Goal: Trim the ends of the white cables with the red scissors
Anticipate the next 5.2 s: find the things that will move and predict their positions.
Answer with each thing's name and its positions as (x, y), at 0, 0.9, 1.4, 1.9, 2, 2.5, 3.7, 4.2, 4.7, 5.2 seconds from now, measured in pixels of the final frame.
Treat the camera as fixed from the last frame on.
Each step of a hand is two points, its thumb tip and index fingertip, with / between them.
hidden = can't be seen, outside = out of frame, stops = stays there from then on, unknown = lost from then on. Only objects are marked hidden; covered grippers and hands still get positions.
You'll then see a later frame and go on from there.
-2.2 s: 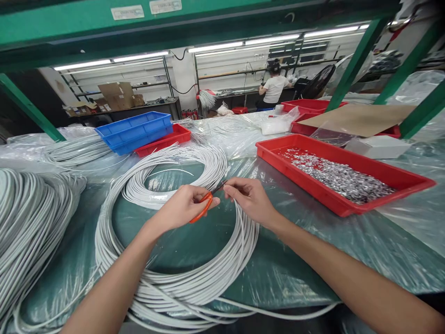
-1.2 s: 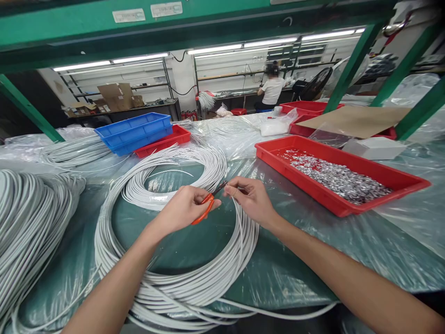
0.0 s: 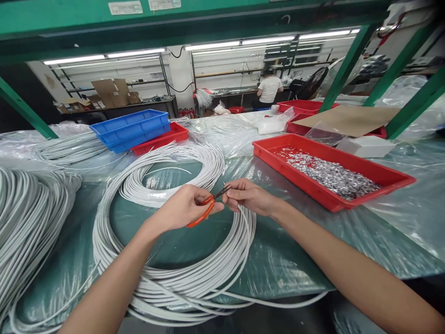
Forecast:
red-handled scissors: (208, 204) (204, 198) (208, 193) (208, 190) (208, 190) (207, 192) (202, 189) stops
white cable: (244, 215) (241, 217) (244, 228) (244, 232) (244, 232) (244, 233) (240, 228) (241, 227) (236, 220) (236, 219)
left hand: (222, 209)/(203, 216) (222, 195)/(206, 202) (225, 196)/(219, 193) (224, 197)/(220, 192) (223, 198)/(220, 192) (212, 200)/(213, 199) (221, 191)/(216, 193) stops
right hand: (226, 192)/(225, 201) (222, 186)/(227, 194) (220, 191)/(228, 199) (224, 191)/(228, 200) (224, 191)/(227, 199) (221, 191)/(223, 199) (217, 192)/(219, 194) (216, 192)/(220, 194) (215, 189)/(215, 192) (215, 189)/(214, 194)

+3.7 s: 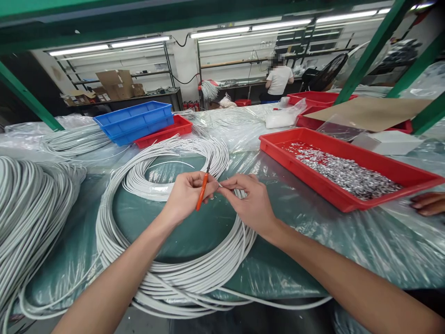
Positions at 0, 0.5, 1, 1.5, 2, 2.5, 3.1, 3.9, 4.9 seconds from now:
white cable: (243, 225) (244, 225) (239, 218) (239, 217) (239, 217) (238, 217) (237, 217) (237, 212) (239, 207)
left hand: (224, 187)/(218, 188) (224, 188)/(218, 189) (225, 187)/(217, 189) (225, 188)/(217, 189) (221, 190)/(215, 189) (212, 194)/(213, 192) (213, 194)/(214, 193) (207, 193)/(204, 194) (206, 190)/(203, 193)
right hand: (220, 187)/(222, 190) (219, 188)/(223, 190) (218, 184)/(218, 188) (218, 185)/(217, 189) (217, 185)/(218, 188) (217, 186)/(217, 189) (216, 185)/(215, 195) (223, 176)/(223, 187) (230, 170)/(230, 179)

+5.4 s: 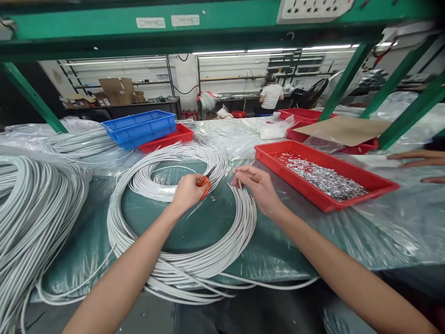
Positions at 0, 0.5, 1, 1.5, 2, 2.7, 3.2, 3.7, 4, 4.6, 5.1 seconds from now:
red-handled scissors: (205, 184) (205, 181) (207, 183) (207, 183) (207, 185) (210, 197) (213, 197) stops
white cable: (243, 197) (319, 320) (286, 290) (286, 290) (286, 290) hidden hidden hidden hidden hidden hidden
white cable: hidden hidden hidden (253, 219) (250, 216) (242, 210) stops
left hand: (206, 184)/(204, 188) (207, 184)/(206, 186) (207, 186)/(208, 185) (206, 185)/(204, 190) (207, 186)/(203, 192) (222, 198)/(204, 198) (224, 200)/(208, 202) (227, 201)/(210, 204) (228, 201)/(212, 205) (226, 203)/(213, 206) (225, 202)/(208, 202)
right hand: (237, 170)/(235, 172) (367, 286)/(367, 295) (317, 304)/(315, 319) (248, 203)/(255, 210) (240, 195)/(244, 201) (231, 181)/(228, 189) (230, 183)/(225, 192) stops

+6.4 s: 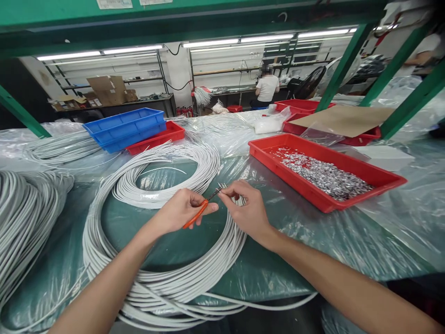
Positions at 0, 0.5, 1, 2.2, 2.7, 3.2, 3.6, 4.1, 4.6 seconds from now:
red-handled scissors: (202, 208) (201, 206) (197, 197) (199, 195) (198, 196) (199, 198) stops
left hand: (218, 209)/(199, 221) (215, 210)/(197, 217) (217, 197)/(208, 202) (206, 202)/(208, 199) (205, 201)/(207, 199) (207, 203)/(209, 201) (209, 202)/(209, 200) (216, 202)/(211, 200) (216, 204)/(211, 203)
right hand: (220, 192)/(223, 200) (219, 190)/(218, 201) (214, 194)/(218, 202) (212, 196)/(216, 200) (211, 196)/(213, 199) (210, 196)/(212, 207) (211, 194)/(214, 207) (211, 196)/(212, 207) (212, 199)/(215, 209)

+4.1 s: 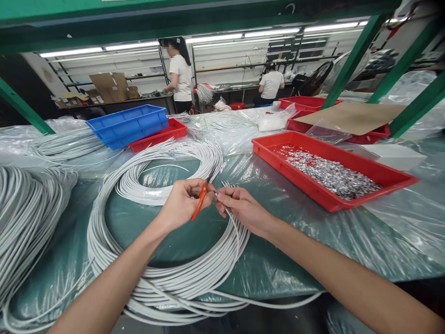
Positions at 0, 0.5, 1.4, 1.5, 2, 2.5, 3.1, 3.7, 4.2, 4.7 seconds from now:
red-handled scissors: (202, 195) (202, 197) (205, 201) (206, 201) (196, 191) (193, 189) (203, 197) stops
white cable: (235, 224) (235, 226) (241, 232) (241, 232) (239, 229) (236, 226) (235, 222) (236, 229) stops
left hand: (220, 199)/(215, 197) (220, 201)/(215, 200) (222, 211)/(220, 207) (222, 212)/(220, 208) (212, 195)/(208, 196) (203, 191)/(199, 192) (220, 200)/(216, 198) (213, 202)/(213, 200) stops
right hand: (215, 194)/(216, 205) (216, 197)/(219, 207) (220, 205)/(226, 216) (220, 206)/(226, 216) (216, 209)/(217, 210) (214, 203)/(216, 205) (216, 194)/(220, 196) (221, 195)/(222, 200) (220, 195)/(220, 201) (215, 196)/(217, 201)

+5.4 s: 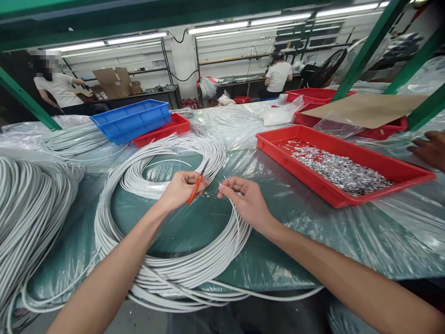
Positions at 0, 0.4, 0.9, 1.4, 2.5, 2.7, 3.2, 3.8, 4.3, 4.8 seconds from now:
red-handled scissors: (197, 184) (194, 182) (196, 184) (199, 185) (200, 188) (202, 189) (189, 173) (199, 191) stops
white cable: (236, 216) (236, 214) (247, 216) (287, 331) (279, 304) (279, 304) hidden hidden hidden hidden
white cable: hidden hidden hidden hidden (246, 230) (247, 228) (213, 218) (227, 219) stops
left hand: (207, 186)/(205, 188) (201, 183)/(200, 187) (202, 183)/(200, 188) (205, 186)/(202, 189) (206, 189)/(199, 194) (205, 188)/(200, 194) (194, 172)/(192, 178) (202, 191)/(189, 192) (207, 195)/(190, 194) (208, 198)/(195, 202)
right hand: (219, 185)/(220, 190) (220, 183)/(223, 189) (236, 185)/(244, 187) (341, 326)/outside (235, 211)/(259, 220) (230, 209)/(253, 215) (201, 176)/(200, 184) (217, 177)/(222, 194) (219, 176)/(219, 188) (216, 178)/(214, 191)

